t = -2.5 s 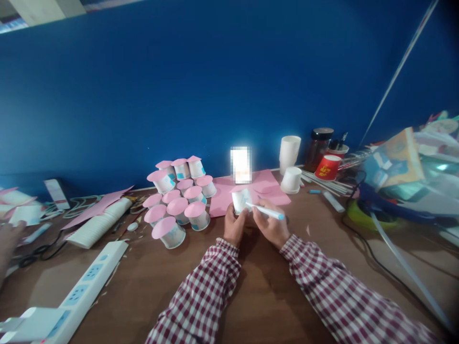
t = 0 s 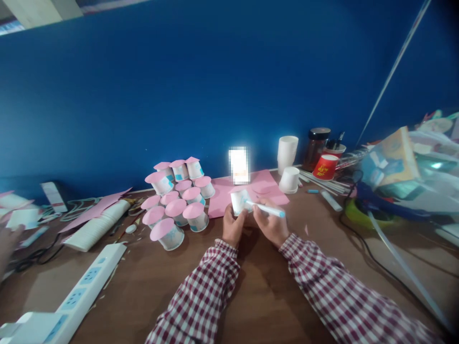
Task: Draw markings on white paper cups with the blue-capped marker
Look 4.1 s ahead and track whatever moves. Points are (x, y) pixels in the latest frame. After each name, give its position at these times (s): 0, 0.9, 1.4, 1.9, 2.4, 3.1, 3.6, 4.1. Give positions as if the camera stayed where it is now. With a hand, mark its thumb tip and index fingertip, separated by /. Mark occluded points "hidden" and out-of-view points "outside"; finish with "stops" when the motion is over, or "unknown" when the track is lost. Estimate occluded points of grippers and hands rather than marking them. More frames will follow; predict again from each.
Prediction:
right hand: (255, 206)/(255, 206) (259, 202)/(257, 197) (257, 204)/(252, 194) (257, 204)/(252, 195) (258, 203)/(255, 202) stops

